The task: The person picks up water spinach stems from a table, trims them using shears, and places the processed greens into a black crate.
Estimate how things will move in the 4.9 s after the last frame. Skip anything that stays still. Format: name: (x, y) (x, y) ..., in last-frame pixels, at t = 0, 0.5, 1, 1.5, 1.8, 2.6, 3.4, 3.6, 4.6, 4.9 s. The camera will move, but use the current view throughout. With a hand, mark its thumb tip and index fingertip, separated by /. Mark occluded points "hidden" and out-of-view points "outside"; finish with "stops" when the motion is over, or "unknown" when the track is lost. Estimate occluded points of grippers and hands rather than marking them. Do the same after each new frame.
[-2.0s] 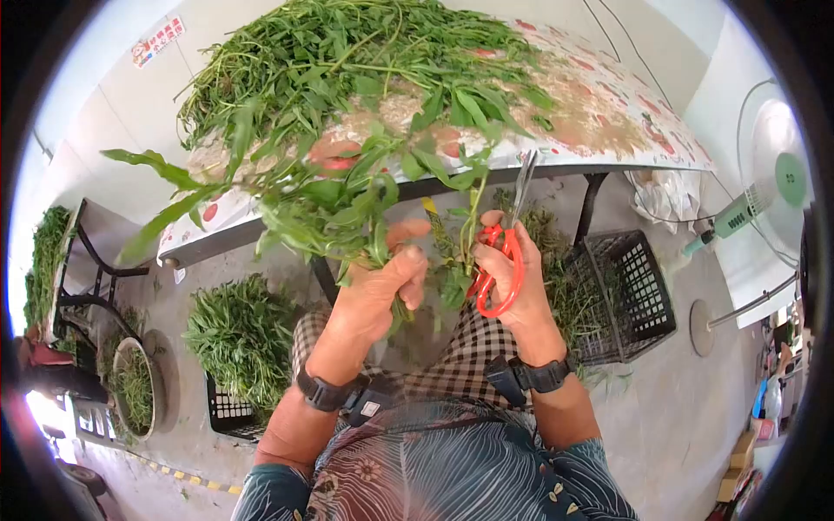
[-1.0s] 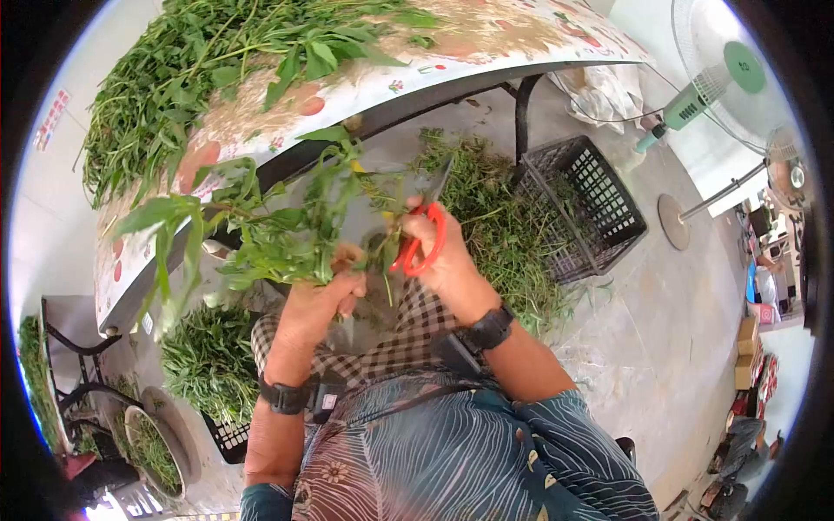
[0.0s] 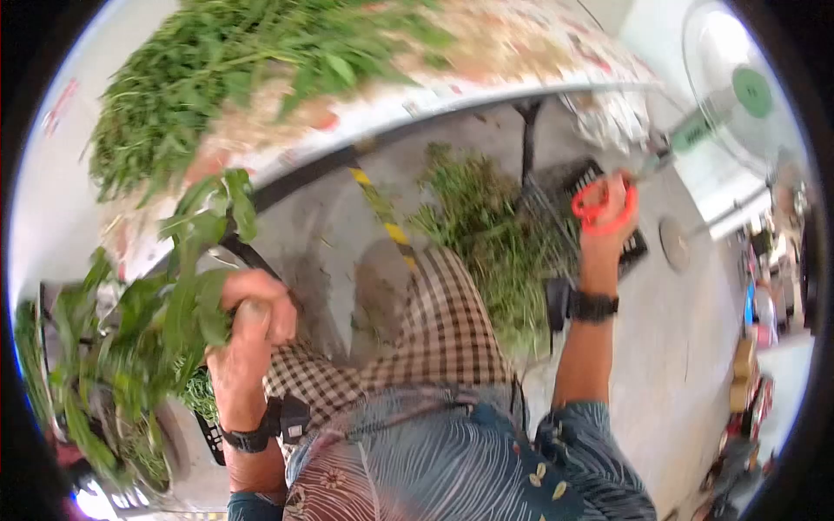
red-handled shears: (618, 195) (435, 5) (228, 34) outside outside outside (326, 71) (358, 296) (338, 278) (365, 263)
bunch of water spinach: (163, 313) (79, 238) (84, 255) (85, 252) (84, 247) (86, 246) (97, 258) (106, 254) (131, 273) (127, 301)
long water spinach stem: hidden (180, 63) (171, 76) (180, 43) hidden (113, 97) (105, 226) (134, 222) (166, 243) (146, 270)
left hand: (255, 300)/(272, 290) (106, 182)/(127, 171) (109, 184)/(128, 175) (106, 181)/(129, 172) (114, 177)/(134, 169) (124, 175)/(137, 168) (137, 205)/(146, 201) (153, 211)/(161, 204) (188, 240)/(197, 229) (174, 275)/(186, 262)
right hand: (616, 181)/(615, 178) (403, 14)/outside (229, 29)/(228, 27) (285, 2)/outside outside outside (314, 30)/(283, 55) (340, 309)/(327, 255) (308, 297)/(318, 263) (345, 273)/(334, 247)

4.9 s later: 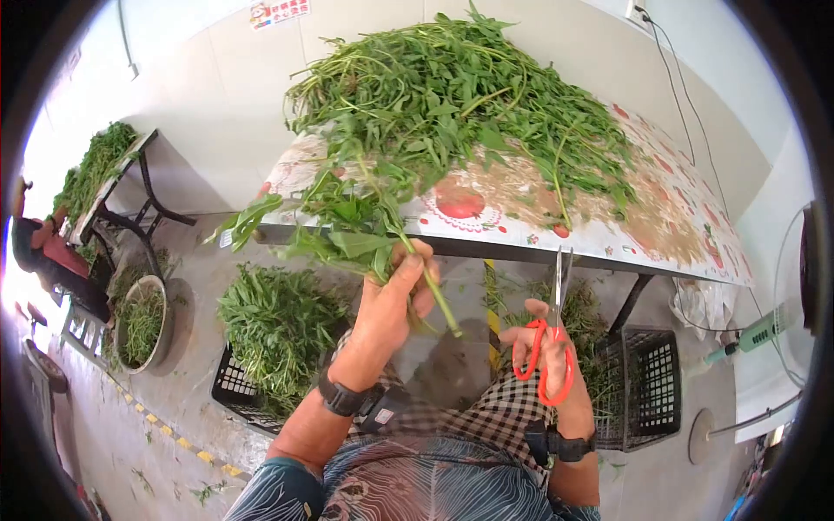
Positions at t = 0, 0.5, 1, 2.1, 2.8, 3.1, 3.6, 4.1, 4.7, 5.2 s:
red-handled shears: (551, 336) (502, 321) (463, 309) (538, 290) (453, 292) (568, 210) (640, 229) (521, 301) (528, 345) (513, 335)
bunch of water spinach: (341, 237) (304, 266) (335, 286) (333, 235) (347, 243) (347, 242) (367, 241) (376, 241) (350, 237) (365, 243)
long water spinach stem: (399, 234) (348, 242) (415, 233) (380, 230) hidden hidden hidden hidden hidden hidden
thin water spinach stem: (556, 180) (556, 180) (556, 180) (556, 180) (556, 180) (562, 161) (594, 138) (439, 225) (397, 229) (409, 241)
left hand: (414, 256)/(426, 253) (371, 300)/(387, 303) (390, 339)/(400, 333) (406, 254)/(416, 251) (411, 255)/(422, 252) (405, 254)/(410, 265) (433, 264)/(438, 264) (453, 263)/(455, 258) (404, 236)/(417, 232) (424, 248)/(435, 247)
right hand: (552, 336)/(522, 313) (498, 330)/(474, 299) (454, 302)/(449, 305) (519, 283)/(522, 269) (450, 290)/(451, 266) (569, 210)/(579, 190) (618, 220)/(625, 196) (495, 314)/(499, 282) (510, 358)/(512, 316) (516, 323)/(494, 313)

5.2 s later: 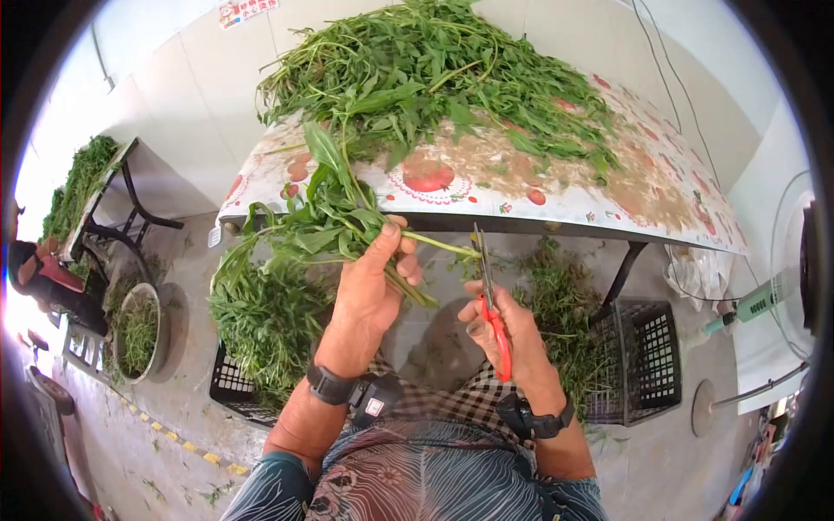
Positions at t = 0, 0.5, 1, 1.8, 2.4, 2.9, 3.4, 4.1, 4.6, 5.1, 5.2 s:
red-handled shears: (491, 310) (490, 306) (499, 306) (502, 302) (493, 289) (492, 279) (496, 307) (518, 333) (620, 198) (534, 137) (562, 115)
bunch of water spinach: (328, 224) (334, 227) (340, 229) (350, 218) (366, 239) (381, 240) (314, 125) (476, 60) (345, 97) stops
thin water spinach stem: (375, 219) (379, 221) (386, 226) (441, 197) (478, 216) (482, 218) hidden hidden hidden hidden hidden
leafy water spinach sprig: hidden hidden hidden hidden hidden hidden (525, 145) (499, 89) (361, 74) hidden hidden
small leafy water spinach stem: hidden hidden hidden hidden hidden hidden hidden (558, 151) (558, 151) (516, 134) (533, 119)
left hand: (388, 225)/(401, 223) (396, 231)/(407, 228) (402, 236)/(412, 232) (398, 260)/(419, 260) (416, 299)/(425, 299) (426, 303)/(436, 306) (393, 160)/(400, 168) (463, 128)/(465, 129) (393, 113)/(395, 118) stops
right hand: (492, 297)/(471, 288) (490, 305)/(468, 280) (478, 311)/(478, 287) (495, 301)/(474, 284) (485, 286)/(468, 278) (476, 272)/(465, 270) (493, 283)/(468, 294) (522, 315)/(495, 323) (596, 195)/(601, 176) (536, 135)/(524, 113) (557, 111)/(550, 91)

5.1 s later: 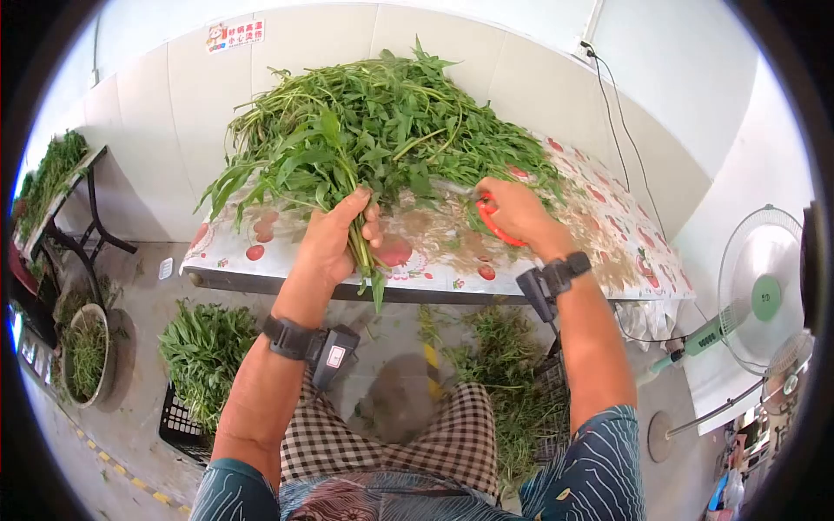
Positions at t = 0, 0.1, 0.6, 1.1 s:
red-handled shears: (489, 212) (517, 194) (509, 203) (479, 186)
bunch of water spinach: (317, 167) (320, 167) (323, 167) (345, 165)
small leafy water spinach stem: (472, 208) (490, 197) (456, 198) (429, 201)
left hand: (364, 190)/(365, 194) (367, 190)/(366, 195) (377, 197)/(383, 195) (400, 213)/(396, 218)
right hand: (490, 210)/(481, 189) (513, 191)/(509, 171) (506, 225)/(490, 189) (464, 184)/(465, 152)

